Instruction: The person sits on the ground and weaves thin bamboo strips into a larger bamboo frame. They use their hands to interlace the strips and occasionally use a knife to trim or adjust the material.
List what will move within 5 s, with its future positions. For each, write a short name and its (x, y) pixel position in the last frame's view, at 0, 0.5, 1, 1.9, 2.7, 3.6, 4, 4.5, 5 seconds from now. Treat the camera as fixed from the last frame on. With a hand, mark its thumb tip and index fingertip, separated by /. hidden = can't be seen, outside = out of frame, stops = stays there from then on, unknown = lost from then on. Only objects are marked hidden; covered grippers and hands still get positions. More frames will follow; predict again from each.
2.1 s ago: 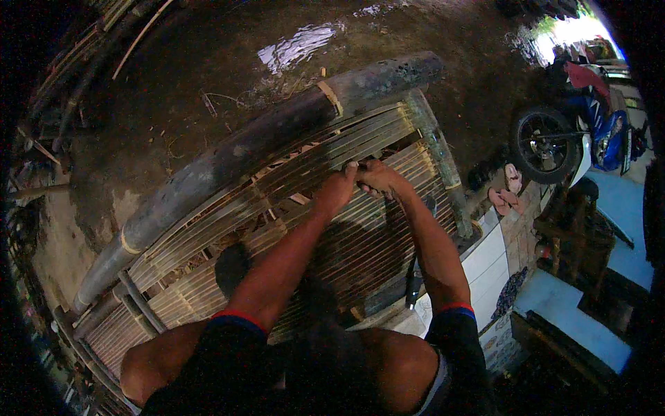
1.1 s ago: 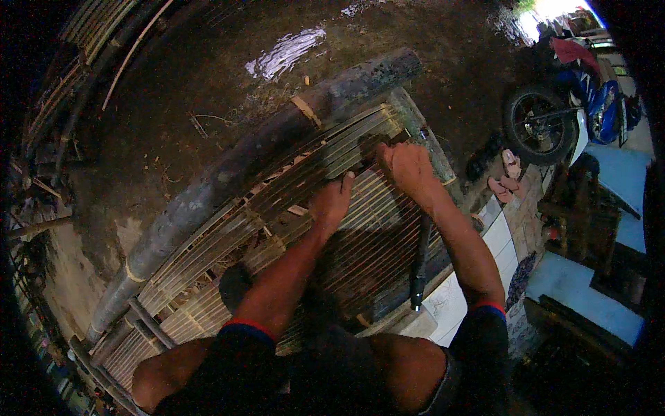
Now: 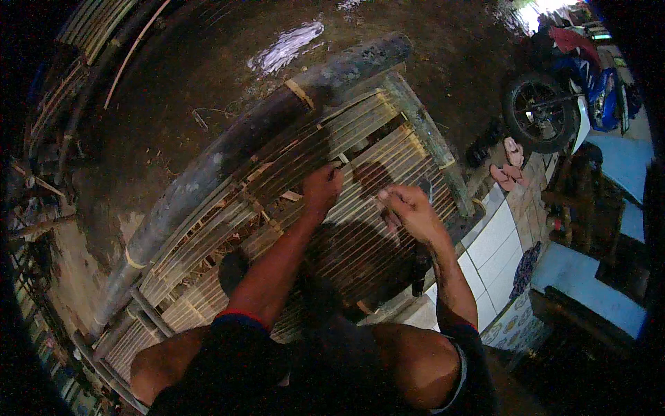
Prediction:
long knife with black handle: (422, 253) (422, 253) (422, 253) (448, 183) (470, 123) (418, 221) (425, 229) (411, 240) (411, 240)
thin bamboo binding strip: (361, 182) (386, 150) (387, 208) hidden hidden hidden hidden hidden hidden
left hand: (338, 171)/(337, 168) (350, 172)/(343, 171) (367, 203)/(371, 191) (368, 212)/(365, 206) (371, 208)/(369, 199) (369, 191)/(365, 190) (396, 284)/(394, 276) (235, 283)/(225, 274) (211, 285)/(205, 274)
right hand: (382, 197)/(381, 206) (443, 142)/(430, 149) (423, 210)/(421, 230) (464, 224)/(466, 198) (500, 142)/(495, 124) (417, 250)/(430, 246) (434, 250)/(447, 240) (333, 246)/(324, 225) (342, 192)/(339, 177)

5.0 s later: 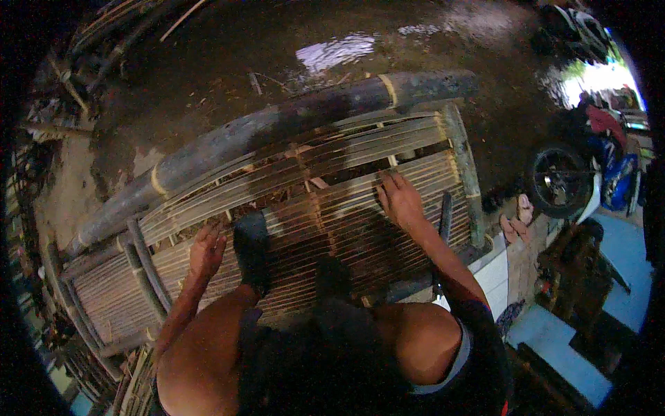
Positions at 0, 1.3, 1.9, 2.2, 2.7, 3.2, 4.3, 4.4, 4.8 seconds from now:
thin bamboo binding strip: hidden hidden hidden hidden (401, 181) (414, 174) (392, 198) (393, 197) (386, 177)
left hand: (223, 238)/(219, 226) (225, 228)/(215, 219) (213, 236)/(212, 227) (214, 231)/(212, 220) (284, 195)/(280, 187) (375, 185)/(378, 171) (386, 178)/(379, 168) (387, 179)/(379, 165) (384, 164)/(377, 172)
right hand: (384, 189)/(385, 175) (385, 173)/(391, 164) (411, 157)/(413, 153) (407, 159)/(416, 156) (399, 188)/(402, 185) (448, 182)/(443, 191) (397, 217)/(396, 223) (400, 210)/(397, 215) (398, 184)/(399, 172)

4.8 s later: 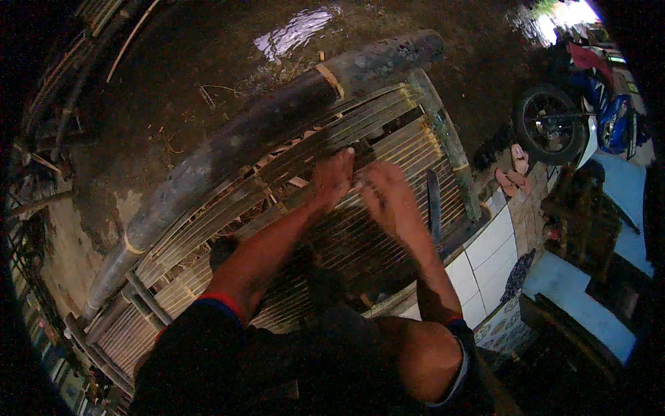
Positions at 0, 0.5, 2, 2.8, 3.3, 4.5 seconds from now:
thin bamboo binding strip: (356, 172) (366, 153) (366, 153) (380, 170) (390, 142) hidden
left hand: (353, 153)/(349, 163) (360, 148)/(359, 159) (359, 162)/(360, 157) (359, 161)/(355, 152) (360, 160)/(355, 158) (219, 244)/(221, 231)
right hand: (366, 185)/(366, 170) (361, 152)/(368, 161) (373, 154)/(371, 155) (398, 184)/(394, 194) (443, 118)/(436, 130) (337, 213)/(349, 205)

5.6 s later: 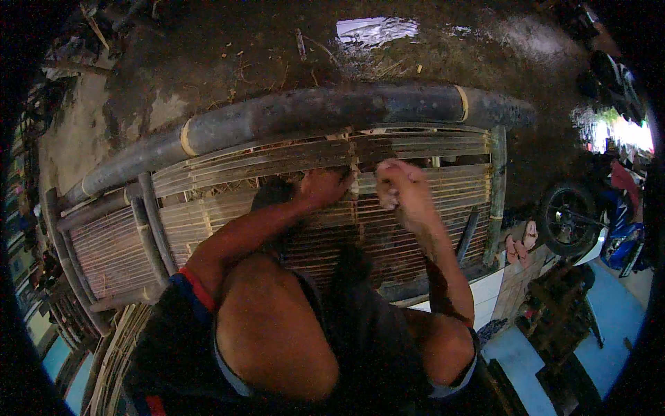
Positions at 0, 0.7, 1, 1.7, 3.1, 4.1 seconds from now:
thin bamboo binding strip: (366, 175) (359, 187) (378, 184) (374, 193) (348, 169) (357, 177)
left hand: (351, 179)/(345, 165) (344, 174)/(350, 173) (341, 191)/(341, 175) (360, 181)/(352, 189) (346, 162)/(352, 161) (346, 182)/(344, 178)
right hand: (387, 169)/(382, 172) (369, 205)/(370, 190) (418, 210)/(417, 194) (398, 222)/(400, 206) (341, 170)/(344, 180) (366, 179)/(365, 181)

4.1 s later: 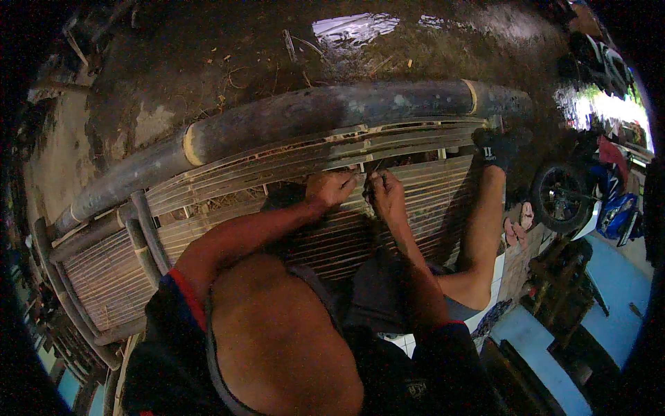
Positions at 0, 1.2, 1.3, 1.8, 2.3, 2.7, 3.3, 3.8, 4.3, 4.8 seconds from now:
thin bamboo binding strip: (367, 175) (375, 193) (380, 195) (390, 174) (384, 201) (369, 211) hidden hidden hidden hidden
left hand: (356, 182)/(353, 177) (354, 176)/(352, 166) (354, 177)/(352, 167) (360, 182)/(356, 176) (367, 211)/(375, 199) (349, 216)/(362, 202) (223, 244)/(207, 230) (224, 242)/(209, 228) (221, 244)/(208, 233) (196, 245)/(182, 240)
right hand: (376, 177)/(374, 179) (398, 207)/(390, 215) (404, 208)/(396, 217) (431, 169)/(423, 183) (403, 206)/(390, 211) (372, 225)/(372, 233) (390, 193)/(395, 171) (340, 76)/(359, 63) (346, 67)/(365, 63) (349, 67)/(368, 65)

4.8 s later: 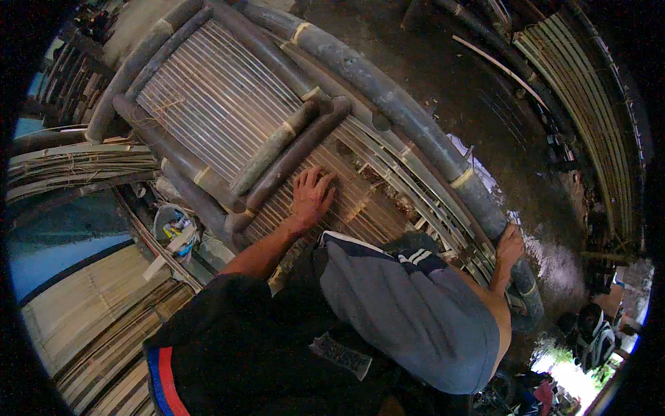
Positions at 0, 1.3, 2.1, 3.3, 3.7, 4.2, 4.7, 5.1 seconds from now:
thin bamboo binding strip: hidden hidden hidden hidden hidden hidden (454, 227) (534, 217)
left hand: (330, 190)/(331, 174) (371, 193)/(370, 193) (400, 219)/(406, 214) (370, 225)/(374, 215) (369, 215)/(376, 206) (365, 196)/(371, 188) (372, 231)/(383, 218) (396, 238)/(411, 222)
right hand: (510, 222)/(511, 228) (506, 219)/(508, 223) (499, 235)/(502, 233) (391, 237)/(396, 231) (411, 235)/(414, 229) (395, 237)/(396, 227) (466, 232)/(462, 230) (556, 218)/(552, 215)

